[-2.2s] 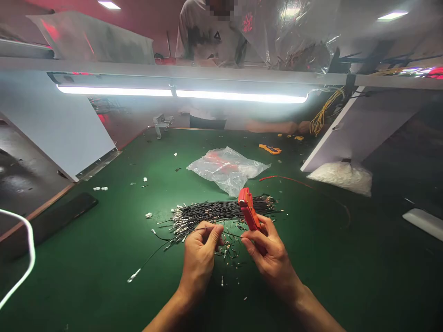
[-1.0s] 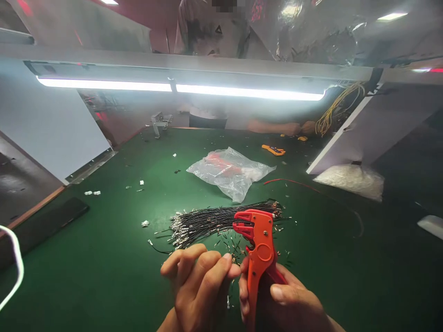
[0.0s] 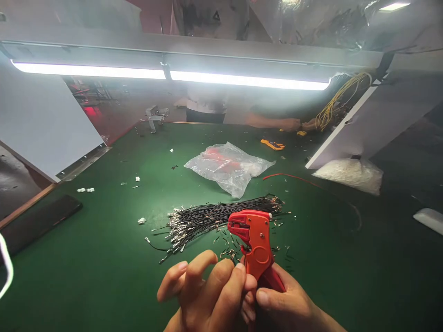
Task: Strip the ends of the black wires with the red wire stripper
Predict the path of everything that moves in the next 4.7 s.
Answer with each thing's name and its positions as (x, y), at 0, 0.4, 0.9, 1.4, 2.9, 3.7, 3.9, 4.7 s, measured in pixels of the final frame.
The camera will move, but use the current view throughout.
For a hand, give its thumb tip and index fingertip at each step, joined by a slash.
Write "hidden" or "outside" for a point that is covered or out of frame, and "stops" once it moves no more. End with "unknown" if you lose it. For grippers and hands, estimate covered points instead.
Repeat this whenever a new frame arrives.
red wire stripper: (258, 251) (258, 252) (257, 247) (266, 259) (270, 261) (262, 266) (261, 265) (258, 267)
black wire with metal terminal: hidden hidden hidden (166, 265) (161, 248) (154, 240) (163, 234) (176, 234)
left hand: (232, 273)/(239, 269) (269, 278)/(251, 258) (229, 264)/(240, 266) (202, 237)/(206, 239) (214, 235)/(218, 242) (216, 228)/(213, 252) (216, 228)/(212, 252) (215, 224)/(211, 250)
right hand: (260, 296)/(248, 292) (257, 287)/(252, 285) (262, 273)/(251, 281) (283, 308)/(254, 299) (271, 314)/(265, 311) (266, 323)/(246, 306) (263, 323)/(245, 303) (261, 327)/(241, 301)

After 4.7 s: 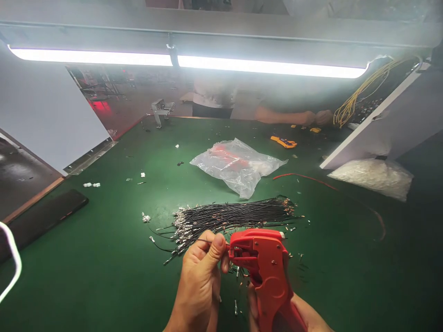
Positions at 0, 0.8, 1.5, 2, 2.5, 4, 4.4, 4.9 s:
red wire stripper: (271, 279) (273, 281) (275, 280) (278, 272) hidden (292, 233) (306, 223) (277, 240)
black wire with metal terminal: (181, 241) (175, 243) (177, 241) (180, 243) (166, 256) hidden hidden (210, 307)
left hand: (225, 231)/(219, 259) (231, 236)/(221, 261) (231, 235)/(221, 262) (230, 235)/(224, 259) (221, 237)/(220, 252) (252, 270)/(263, 286) (253, 269)/(262, 283) (248, 266)/(262, 281)
right hand: outside/(252, 315) outside/(250, 305) outside/(257, 318) (275, 324)/(262, 318) unknown

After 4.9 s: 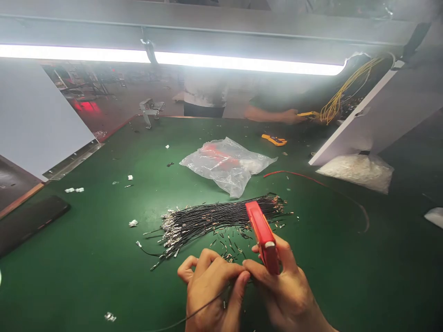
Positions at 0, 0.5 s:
red wire stripper: (264, 239) (273, 242)
left hand: (234, 268)/(247, 282) (210, 262)/(219, 269)
right hand: (261, 272)/(242, 269) (288, 300)/(260, 237)

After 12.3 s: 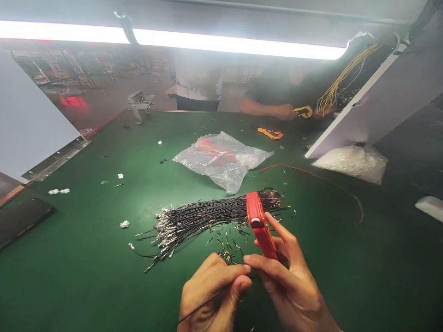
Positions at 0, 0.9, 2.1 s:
red wire stripper: (261, 228) (254, 228) (268, 220)
left hand: (247, 281)/(255, 274) (254, 293)/(261, 288) unknown
right hand: (259, 268)/(242, 262) (254, 271)/(243, 275) (263, 246)/(253, 248)

